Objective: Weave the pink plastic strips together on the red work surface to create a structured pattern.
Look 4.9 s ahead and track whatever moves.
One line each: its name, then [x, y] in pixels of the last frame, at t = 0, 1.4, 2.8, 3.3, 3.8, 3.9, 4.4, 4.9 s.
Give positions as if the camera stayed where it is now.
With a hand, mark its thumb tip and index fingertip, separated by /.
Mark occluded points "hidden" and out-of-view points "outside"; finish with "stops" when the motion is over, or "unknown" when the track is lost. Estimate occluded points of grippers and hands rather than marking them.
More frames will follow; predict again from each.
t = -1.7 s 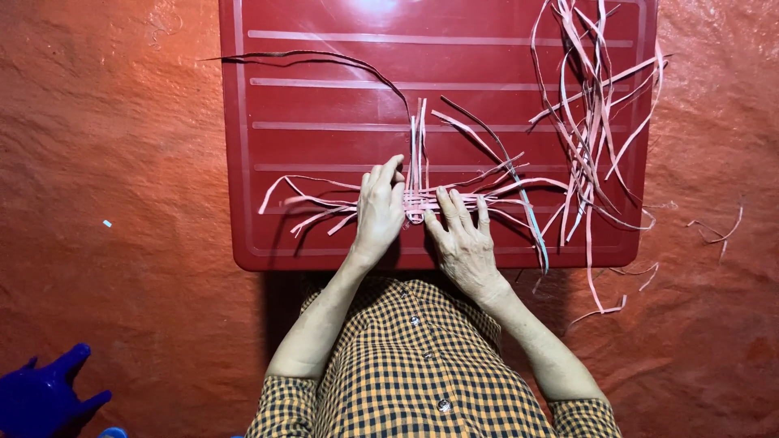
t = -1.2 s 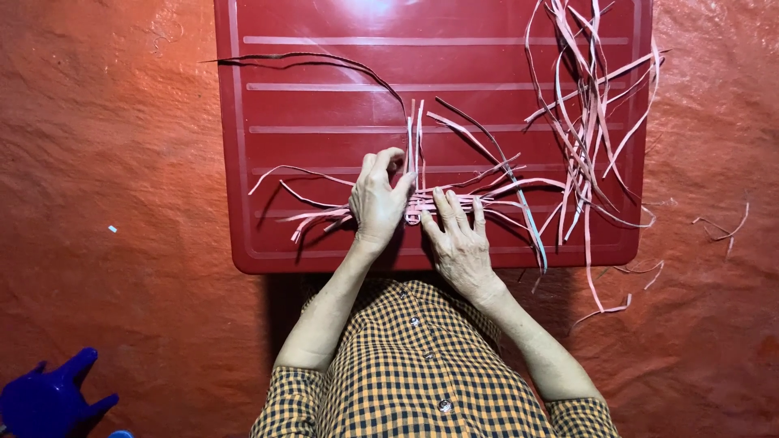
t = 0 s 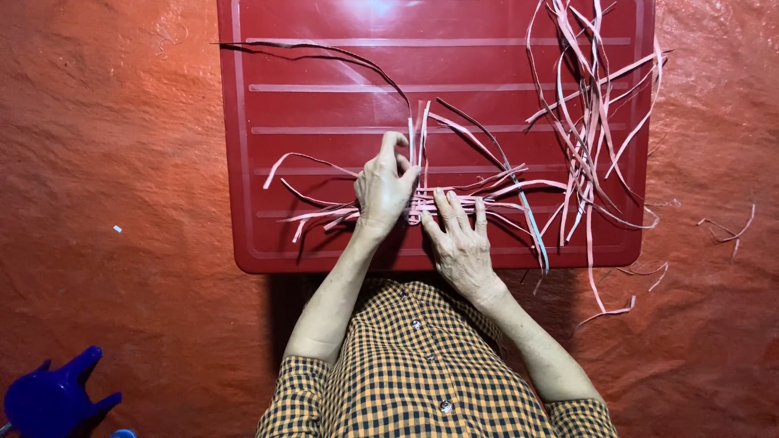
pink plastic strip: [498, 164] [498, 164] [498, 164] [498, 164] [498, 164] [502, 166] [564, 125] [472, 163]
left hand: [417, 168]/[406, 146] [424, 162]/[414, 160] [420, 166]/[419, 169] [416, 165]/[416, 167] [425, 181]/[425, 181] stops
right hand: [430, 232]/[422, 215] [431, 232]/[423, 214] [428, 227]/[423, 215] [428, 228]/[422, 215] [478, 175]/[479, 165] [487, 165]/[500, 147] [561, 103]/[560, 105] [422, 161]/[425, 153]

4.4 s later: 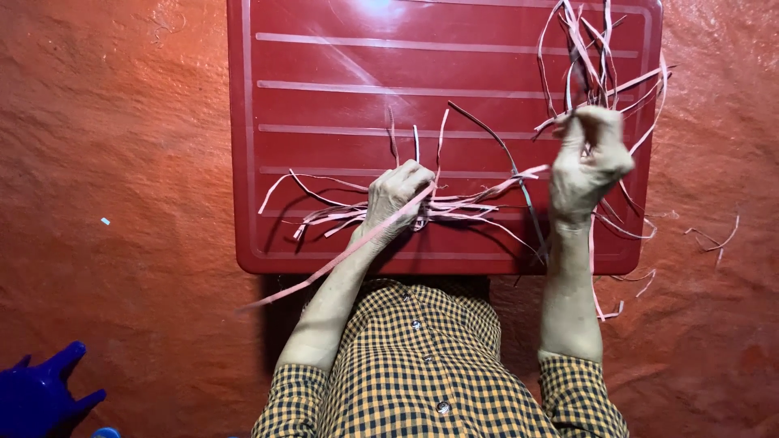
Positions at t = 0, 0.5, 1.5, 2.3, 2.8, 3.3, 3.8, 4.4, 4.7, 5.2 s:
pink plastic strip: [577, 131] [480, 166] [489, 185] [438, 176] [432, 181] [429, 185] [428, 185] hidden hidden hidden
left hand: [430, 183]/[432, 185] [431, 184]/[429, 187] [432, 183]/[430, 186] [429, 176]/[430, 178] [427, 171]/[422, 169] [400, 157]/[407, 152] [404, 201]/[402, 180] [405, 203]/[402, 183] [406, 203]/[402, 184] [412, 219]/[402, 186]
right hand: [575, 110]/[574, 112] [430, 162]/[433, 154] [466, 184]/[468, 176] [443, 185]/[451, 176] [440, 194]/[439, 187] [426, 212]/[431, 187] stops

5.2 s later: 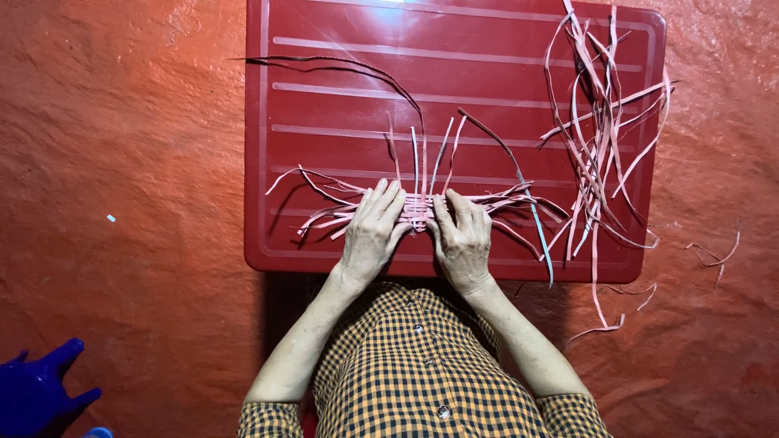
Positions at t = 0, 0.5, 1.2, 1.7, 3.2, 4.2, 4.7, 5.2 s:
left hand: [414, 225]/[405, 193] [407, 218]/[404, 183] [413, 220]/[412, 192] [417, 218]/[422, 192] [417, 211]/[433, 193] [414, 210]/[428, 194] [425, 217]/[427, 193] [426, 218]/[429, 193]
right hand: [426, 220]/[435, 196] [428, 219]/[434, 197] [423, 225]/[430, 197] [422, 222]/[428, 195] [422, 221]/[432, 199] [423, 221]/[439, 210] [431, 218]/[444, 188] [445, 220]/[451, 198]

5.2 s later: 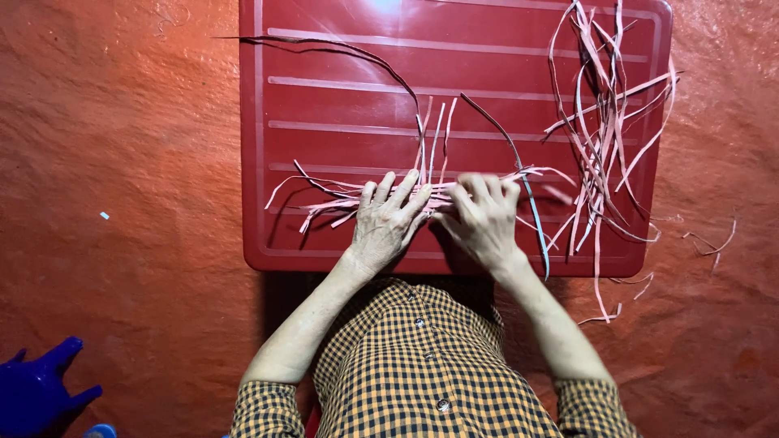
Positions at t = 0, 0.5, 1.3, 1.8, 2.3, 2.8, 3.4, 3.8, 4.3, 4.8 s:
left hand: [426, 213]/[429, 188] [427, 215]/[429, 189] [429, 214]/[430, 189] [430, 215]/[431, 189] [430, 214]/[429, 187] [430, 215]/[436, 184] [430, 214]/[432, 183] [431, 213]/[433, 184] [401, 178]/[404, 143] [408, 150]/[407, 129]
right hand: [446, 216]/[452, 193] [456, 226]/[440, 210] [445, 232]/[436, 210] [445, 230]/[432, 207] [442, 232]/[432, 208] [438, 232]/[429, 208] [439, 234]/[431, 208] [436, 223]/[435, 189] stops

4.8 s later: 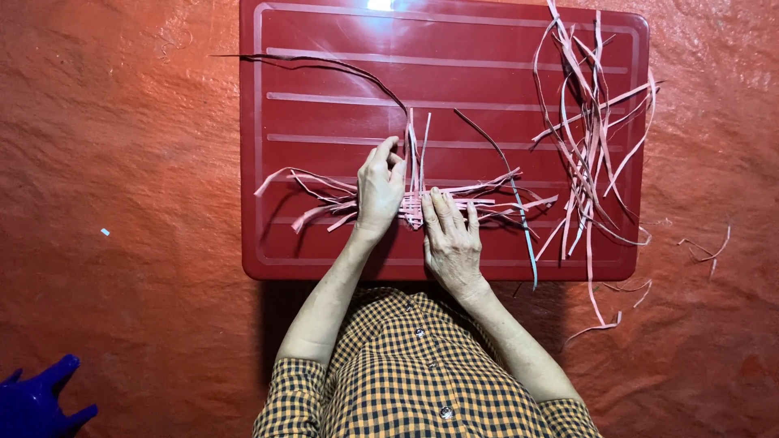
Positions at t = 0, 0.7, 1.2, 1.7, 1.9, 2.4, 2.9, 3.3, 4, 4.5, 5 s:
left hand: [401, 160]/[399, 140] [394, 195]/[387, 194] [394, 195]/[389, 192] [393, 192]/[386, 187] [399, 163]/[396, 147] [415, 151]/[413, 146] [424, 151]/[416, 155] [429, 174]/[429, 168] [421, 190]/[424, 185] stops
right hand: [431, 229]/[422, 195] [429, 229]/[421, 194] [429, 229]/[420, 194] [429, 230]/[420, 196] [429, 229]/[421, 196] [428, 229]/[419, 196] [428, 229]/[423, 197] [428, 230]/[423, 197] [430, 231]/[424, 196] [549, 201]/[561, 204] [523, 242]/[529, 238]

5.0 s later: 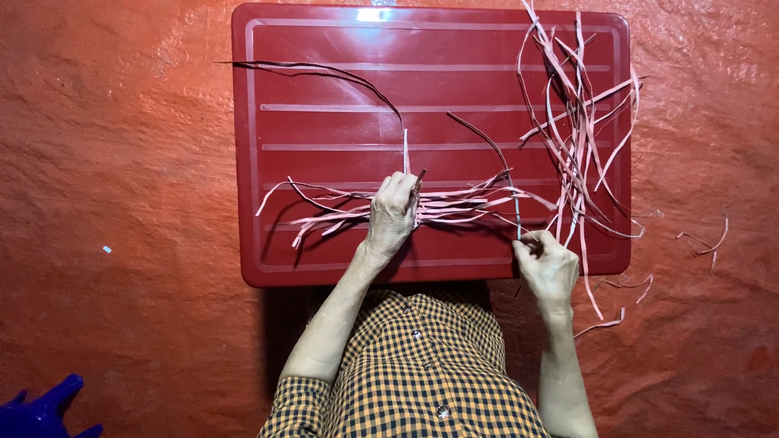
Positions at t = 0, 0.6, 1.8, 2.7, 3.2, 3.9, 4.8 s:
light blue plastic strip: [514, 193] [505, 170] [424, 186] [414, 191] [387, 193] stops
left hand: [414, 194]/[418, 190] [411, 197]/[419, 191] [412, 197]/[400, 165] [411, 197]/[395, 181] [410, 201]/[402, 190] stops
right hand: [519, 244]/[525, 241] [447, 159]/[441, 146] [424, 202]/[427, 184] [427, 198]/[426, 189] stops

